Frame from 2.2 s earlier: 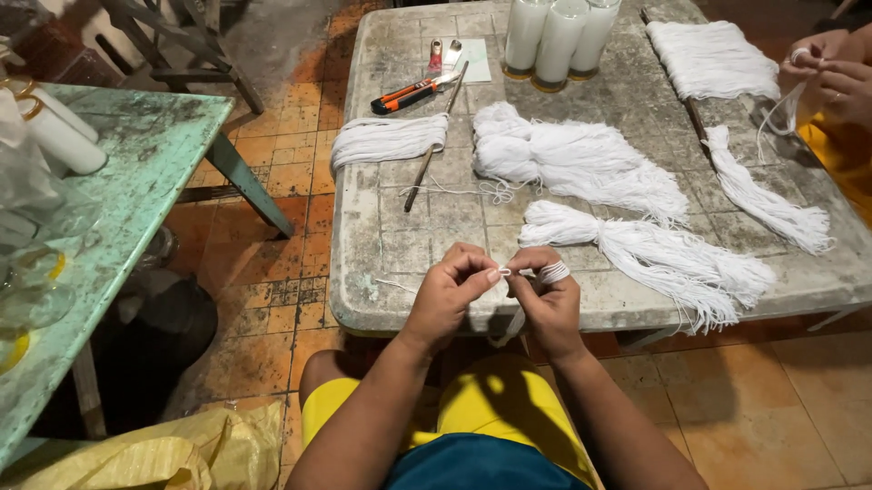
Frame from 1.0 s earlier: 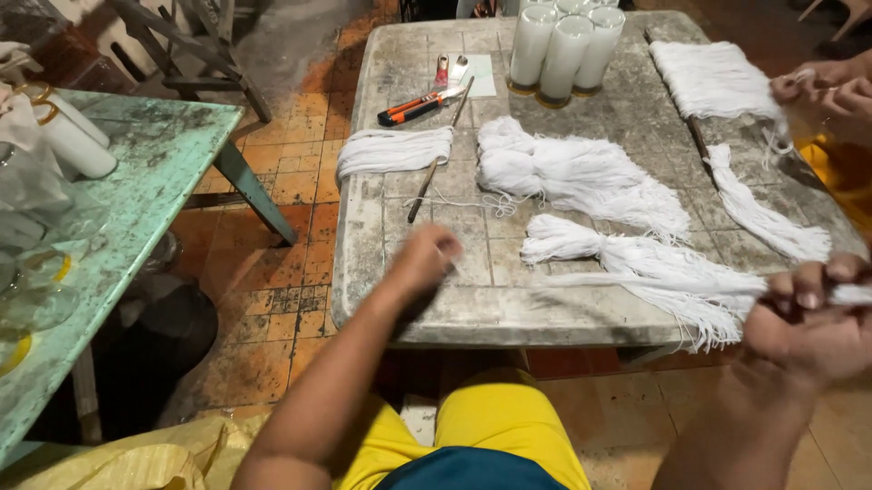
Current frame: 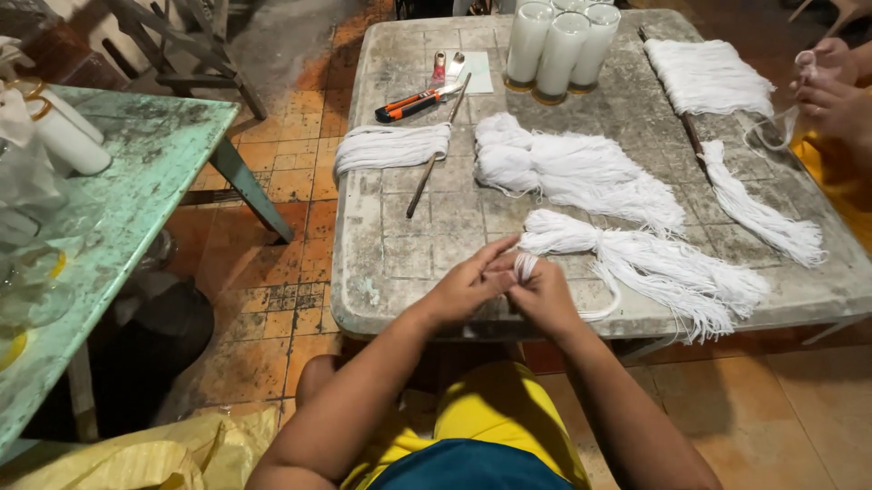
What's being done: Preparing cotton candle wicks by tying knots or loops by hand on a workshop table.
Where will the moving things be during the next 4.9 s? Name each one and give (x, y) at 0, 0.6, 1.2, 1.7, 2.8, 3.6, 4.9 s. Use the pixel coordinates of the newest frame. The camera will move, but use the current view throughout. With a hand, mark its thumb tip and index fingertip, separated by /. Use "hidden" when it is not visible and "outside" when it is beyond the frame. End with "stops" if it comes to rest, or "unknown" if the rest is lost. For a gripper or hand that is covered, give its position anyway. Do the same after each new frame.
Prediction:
small bunch of looped white wicks: (572, 283) (594, 295) (595, 300) (613, 302) (604, 301) (580, 300) (542, 308)
single white cotton strand: (472, 271) (460, 274) (471, 280) (504, 271) (494, 296) (476, 318) (479, 299)
left hand: (514, 276)/(516, 242) (348, 257)/(342, 265) (515, 294)/(509, 290) (449, 274)/(445, 267) (395, 316)/(389, 314) (455, 278)/(469, 268) (481, 291)/(480, 284)
right hand: (497, 274)/(494, 280) (581, 268)/(581, 267) (581, 264)/(581, 262) (617, 251)/(613, 243) (605, 255)/(604, 252) (504, 300)/(514, 260) (493, 298)/(494, 294)

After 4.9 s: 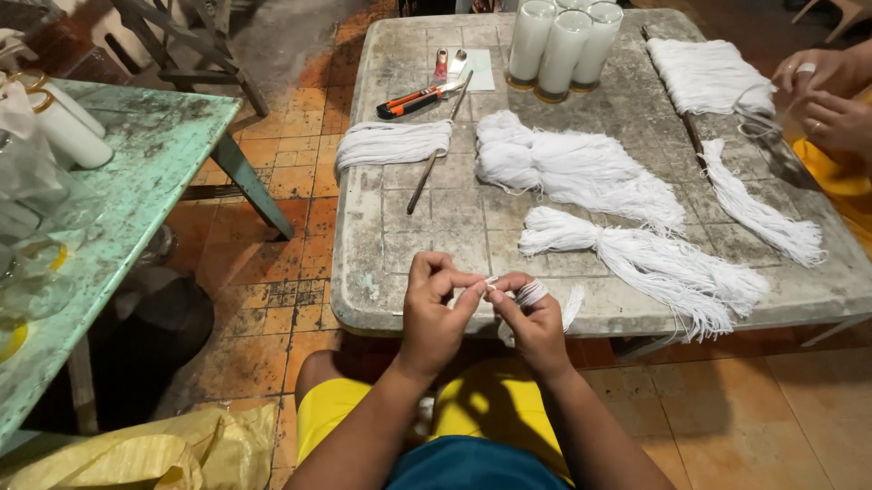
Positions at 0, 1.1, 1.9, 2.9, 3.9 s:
small bunch of looped white wicks: (542, 302) (523, 305) (736, 329) (608, 253) (551, 296)
left hand: (482, 284)/(481, 277) (493, 289)/(494, 284) (520, 263)/(519, 265) (219, 211)/(209, 205) (478, 286)/(476, 293)
right hand: (493, 292)/(494, 288) (530, 287)/(512, 283) (746, 247)/(736, 208) (563, 245)/(574, 227) (554, 243)/(550, 247)

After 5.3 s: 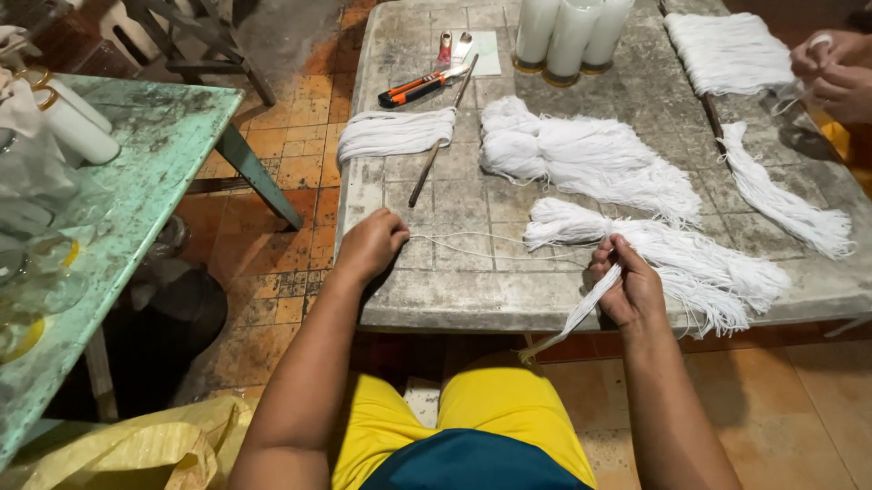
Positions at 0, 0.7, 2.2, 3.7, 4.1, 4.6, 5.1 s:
small bunch of looped white wicks: (595, 294) (624, 304) (527, 295) (588, 280) (780, 315) (643, 250) (635, 249)
single white cotton strand: (490, 245) (483, 242) (403, 284) (463, 304) hidden hidden hidden
left hand: (408, 237)/(404, 235) (381, 241)/(373, 239) (490, 276)/(488, 268) (545, 320)/(548, 314) (548, 292)/(546, 296) (557, 249)/(552, 244) (444, 229)/(449, 203)
right hand: (617, 240)/(610, 237) (639, 250)/(639, 249) (501, 279)/(501, 278) (554, 280)/(637, 212) outside (603, 243)/(617, 221) (599, 246)/(614, 223)

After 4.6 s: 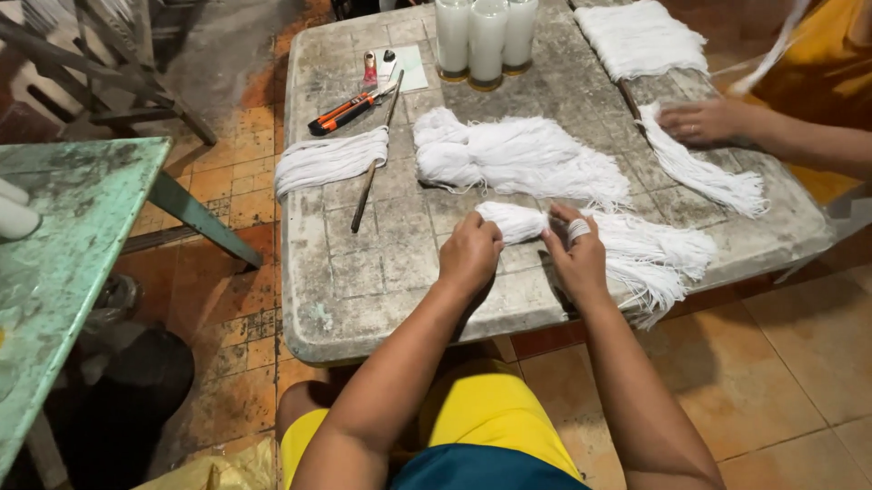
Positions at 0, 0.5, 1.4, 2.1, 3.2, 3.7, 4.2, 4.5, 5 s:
small bunch of looped white wicks: (579, 234) (572, 234) (466, 270) (542, 291) (550, 292) (550, 291) (525, 269) (479, 290) (472, 327)
single white cotton strand: hidden (422, 216) (347, 301) (414, 270) (425, 280) (438, 275) (400, 293) (344, 302) (346, 308)
left hand: (501, 246)/(495, 242) (385, 246)/(385, 219) (447, 277)/(445, 272) (309, 264)/(310, 257) (332, 301)/(329, 303) (354, 285)/(344, 285) (318, 276)/(325, 278) (442, 281)/(450, 260) (466, 279)/(460, 274)
right hand: (542, 234)/(551, 210) (539, 237)/(549, 213) (443, 287)/(437, 260) (542, 234)/(537, 236) (556, 235)/(550, 233) (556, 234)/(555, 237) (491, 279)/(500, 264) (442, 282)/(442, 280) (468, 281)/(458, 286)

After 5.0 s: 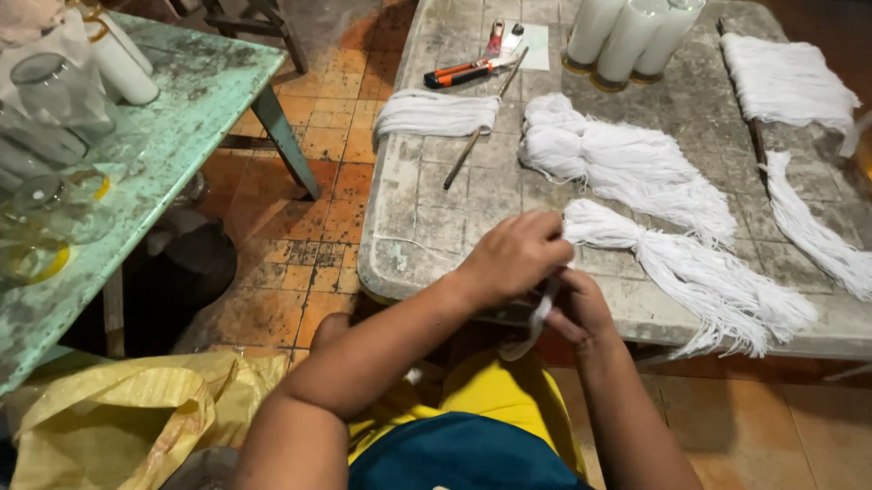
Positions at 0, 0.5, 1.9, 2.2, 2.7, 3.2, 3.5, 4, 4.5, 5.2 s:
small bunch of looped white wicks: (542, 310) (536, 317) (581, 287) (591, 279) (530, 316) (461, 312) (525, 299) (610, 299) (608, 301) (549, 269)
single white cotton strand: (433, 253) (571, 287) (567, 256) hidden hidden hidden hidden hidden hidden hidden
left hand: (569, 260)/(564, 254) (574, 284)/(573, 273) (568, 247)/(570, 242) (555, 307)/(570, 273) (518, 241)/(519, 224) (483, 245)/(487, 221) (511, 236)/(511, 231) (583, 247)/(582, 242) (556, 225)/(555, 221) (486, 186)/(483, 191)
right hand: (553, 266)/(541, 268) (552, 269)/(543, 268) (601, 254)/(587, 245) (624, 256)/(610, 232) (481, 309)/(502, 279) (409, 319)/(419, 264) (530, 258)/(548, 227) (650, 237)/(675, 218) (644, 236)/(668, 214) (525, 225)/(522, 211)

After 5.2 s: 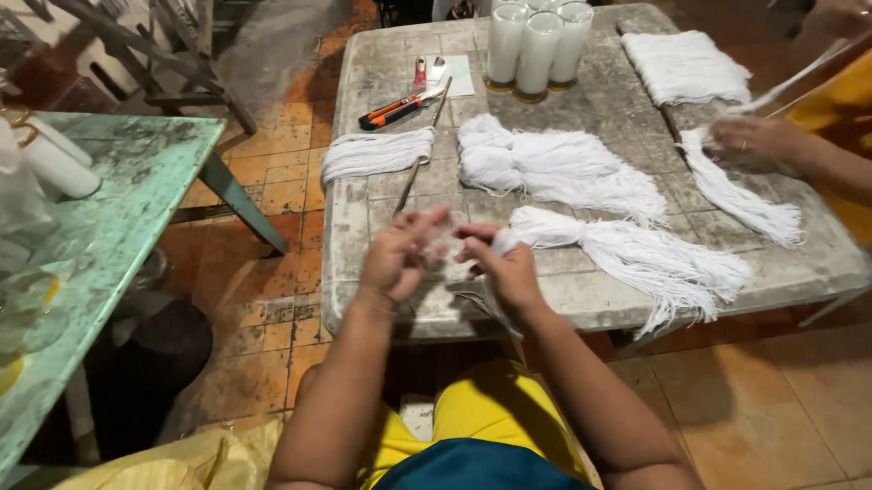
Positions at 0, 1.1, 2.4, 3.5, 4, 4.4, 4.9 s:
small bunch of looped white wicks: (499, 279) (775, 300) (556, 256) (590, 303) (576, 306) (573, 279) (596, 305)
single white cotton strand: (456, 256) hidden (513, 296) (499, 265) (460, 276) (453, 275) (470, 269)
left hand: (421, 214)/(418, 219) (257, 194)/(268, 187) (523, 276)/(530, 263) (422, 256)/(422, 251) (369, 266)/(364, 265) (368, 282)/(364, 280) (367, 282)/(364, 276)
right hand: (467, 242)/(463, 229) (786, 242)/(775, 239) (532, 266)/(534, 267) (594, 244)/(589, 248) (557, 261)/(562, 260) (544, 271)/(548, 269) (599, 244)/(596, 267)

